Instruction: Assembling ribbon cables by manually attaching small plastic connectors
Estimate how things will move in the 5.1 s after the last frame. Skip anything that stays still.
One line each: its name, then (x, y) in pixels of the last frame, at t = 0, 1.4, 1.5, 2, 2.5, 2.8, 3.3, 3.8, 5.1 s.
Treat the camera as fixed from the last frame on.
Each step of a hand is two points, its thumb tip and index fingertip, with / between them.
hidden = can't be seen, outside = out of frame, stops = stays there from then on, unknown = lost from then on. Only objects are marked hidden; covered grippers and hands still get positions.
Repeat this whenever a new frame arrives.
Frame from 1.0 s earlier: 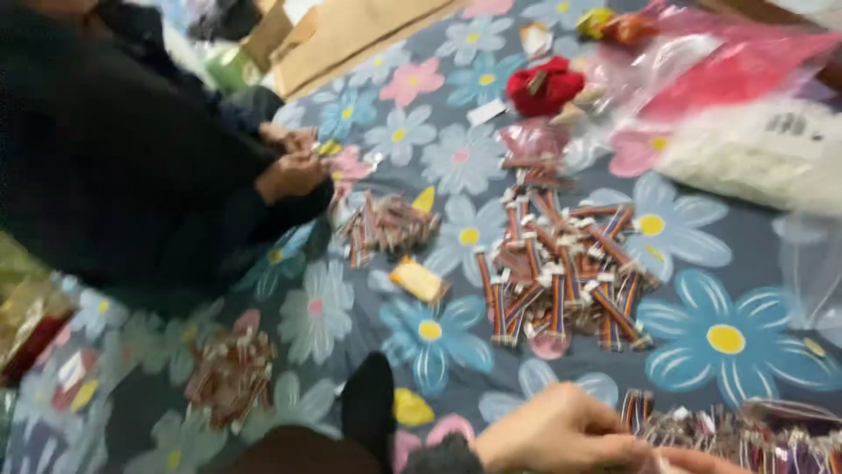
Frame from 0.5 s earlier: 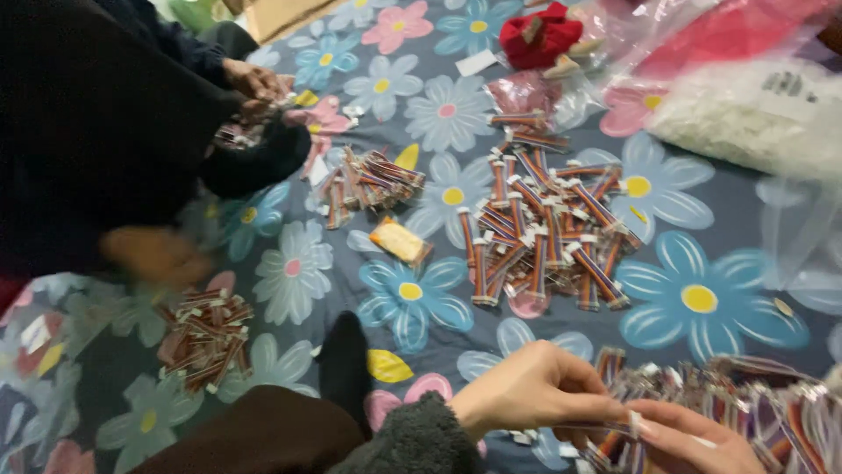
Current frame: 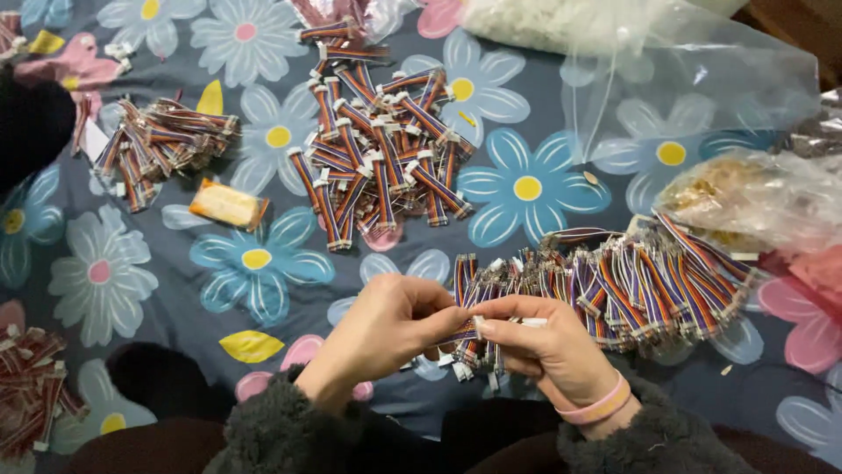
multicolored ribbon cable: (458, 323) (465, 325) (465, 321) hidden hidden hidden (442, 285) stops
multicolored ribbon cable: (581, 234) (581, 234) (581, 234) (581, 234) (575, 234) (550, 232) (508, 189) stops
handful of small white plastic connectors: (531, 324) (523, 336) (524, 332) (537, 342) (547, 328) (547, 331) (528, 333) (508, 335) (510, 337)
left hand: (466, 317)/(451, 343) (464, 335)/(452, 346) (467, 331)/(455, 342) (549, 248)/(544, 231) (512, 260)/(505, 259) (493, 237)/(486, 252) (471, 323)/(477, 348) (471, 307)/(494, 319) (474, 311)/(483, 311)
right hand: (489, 326)/(475, 319) (480, 336)/(473, 323) (482, 331)/(476, 317) (526, 295)/(513, 310) (548, 283)/(533, 279) (544, 286)/(528, 273) (473, 342)/(458, 340) (467, 328)/(463, 326) (469, 336)/(471, 334)

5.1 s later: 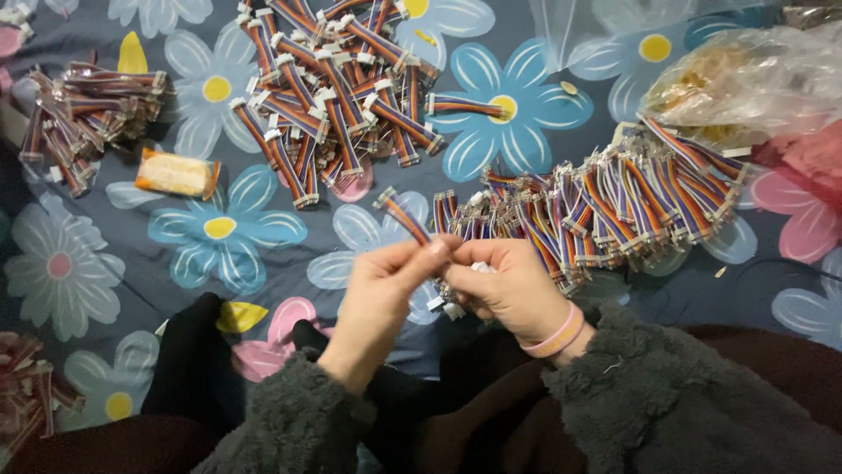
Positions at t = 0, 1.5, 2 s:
multicolored ribbon cable: (410, 224) (426, 251) (435, 276)
handful of small white plastic connectors: (482, 269) (485, 276) (486, 293)
left hand: (440, 246)/(451, 246) (435, 264)/(441, 268) (431, 291)/(446, 291)
right hand: (440, 272)/(443, 271) (480, 236)/(444, 234) (457, 264)/(444, 254)

